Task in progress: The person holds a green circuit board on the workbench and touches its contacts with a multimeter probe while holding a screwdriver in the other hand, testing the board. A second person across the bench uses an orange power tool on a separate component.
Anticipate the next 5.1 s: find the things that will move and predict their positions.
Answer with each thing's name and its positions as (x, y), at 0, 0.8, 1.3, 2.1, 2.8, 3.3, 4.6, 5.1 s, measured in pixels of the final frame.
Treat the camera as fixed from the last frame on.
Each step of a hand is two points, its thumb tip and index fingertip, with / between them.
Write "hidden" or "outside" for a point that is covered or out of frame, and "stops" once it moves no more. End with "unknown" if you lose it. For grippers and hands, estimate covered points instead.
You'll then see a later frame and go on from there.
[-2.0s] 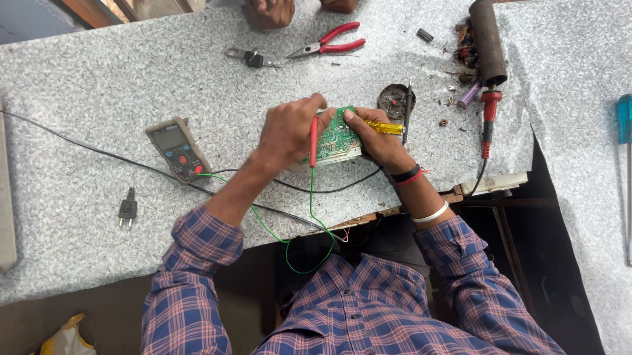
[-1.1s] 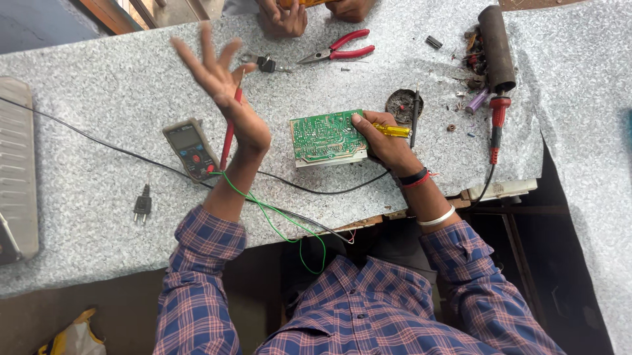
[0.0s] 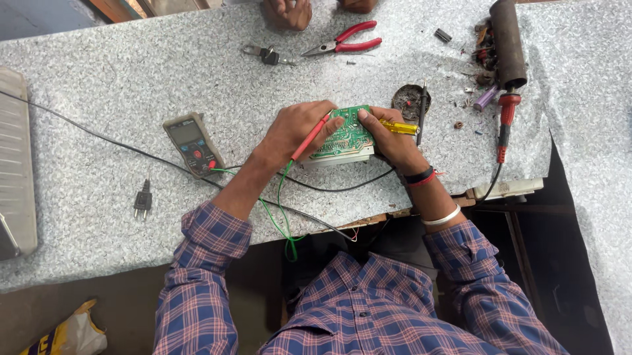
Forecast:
red multimeter probe: (310, 138) (311, 138) (311, 139) (311, 138) (308, 138) (306, 137) (324, 143) (317, 142)
right hand: (361, 114)/(354, 127) (363, 119)/(367, 135) (364, 120)/(364, 135) (361, 115)/(363, 132) (357, 113)/(359, 132) (356, 114)/(357, 129) (359, 108)/(368, 126) (369, 117)/(364, 123)

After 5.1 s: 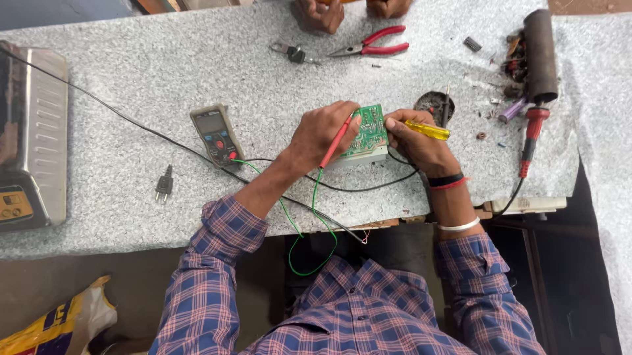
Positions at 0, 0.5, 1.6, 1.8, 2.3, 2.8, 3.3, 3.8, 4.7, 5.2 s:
green circuit board: (357, 134) (359, 134) (370, 131) (372, 133) (366, 143) (364, 141) stops
red multimeter probe: (336, 142) (336, 147) (356, 141) (357, 144) (350, 159) (348, 156) (348, 153) (345, 149) (345, 147) (342, 142)
yellow-handled screwdriver: (427, 129) (425, 127) (428, 125) (428, 128) (426, 139) (420, 140) stops
left hand: (358, 119)/(357, 112) (357, 121)/(355, 112) (368, 120)/(365, 109) (372, 123)/(369, 108) (364, 132)/(362, 117) (363, 133)/(362, 116) (363, 127)/(360, 114) (362, 124)/(360, 113) (363, 122)/(361, 112) (362, 118)/(362, 114)
right hand: (390, 122)/(384, 127) (385, 119)/(386, 130) (395, 117)/(391, 126) (395, 118)/(395, 128) (391, 126)/(393, 143) (386, 123)/(388, 140) (382, 130)/(389, 136) (380, 132)/(386, 136) (383, 128)/(387, 141) (384, 127)/(389, 142)

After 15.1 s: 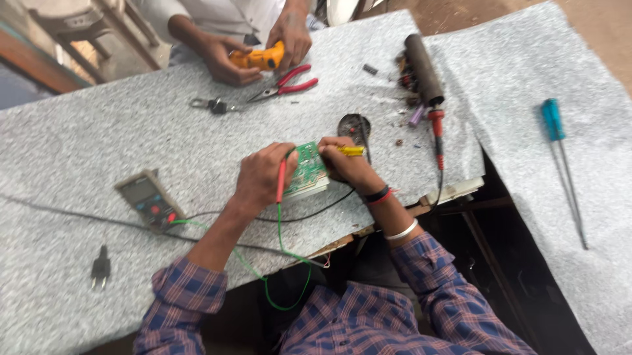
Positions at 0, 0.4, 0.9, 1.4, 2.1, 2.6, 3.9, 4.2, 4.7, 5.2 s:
green circuit board: (299, 170) (302, 169) (299, 170) (300, 170) (305, 174) (309, 181) (307, 179) (307, 178) (297, 175) (303, 172)
red multimeter probe: (281, 180) (286, 177) (283, 179) (281, 179) (288, 188) (291, 195) (285, 189) (285, 189) (275, 188) (285, 184)
yellow-handled screwdriver: (350, 151) (355, 149) (352, 151) (350, 152) (356, 149) (356, 151) (352, 152) (352, 151) (373, 132) (380, 127)
left hand: (297, 155)/(295, 149) (299, 152)/(296, 149) (296, 152)/(294, 149) (295, 153)/(293, 150) (304, 161)/(301, 150) (311, 168)/(308, 159) (302, 160)/(303, 149) (302, 159)/(303, 136) (290, 158)/(289, 123) (296, 156)/(297, 141)
right hand: (318, 146)/(318, 157) (326, 148)/(328, 160) (322, 149)/(322, 161) (322, 148)/(320, 160) (327, 149)/(327, 160) (326, 147)/(325, 159) (321, 145)/(319, 156) (321, 144)/(319, 156) (359, 98)/(376, 68) (355, 106)/(346, 89)

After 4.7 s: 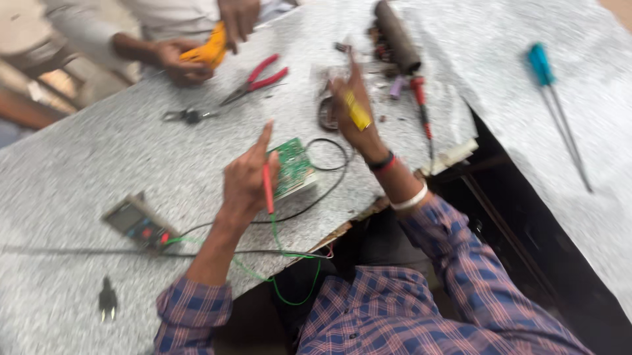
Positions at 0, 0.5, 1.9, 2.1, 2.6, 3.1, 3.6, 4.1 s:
yellow-handled screwdriver: (357, 111) (362, 106) (329, 148) (328, 148) (328, 151) stops
left hand: (277, 154)/(268, 118) (282, 151)/(281, 136) (286, 152)/(284, 147) (285, 151)/(283, 147) stops
right hand: (336, 79)/(347, 44) (332, 89)/(320, 73) (297, 137)/(294, 141) stops

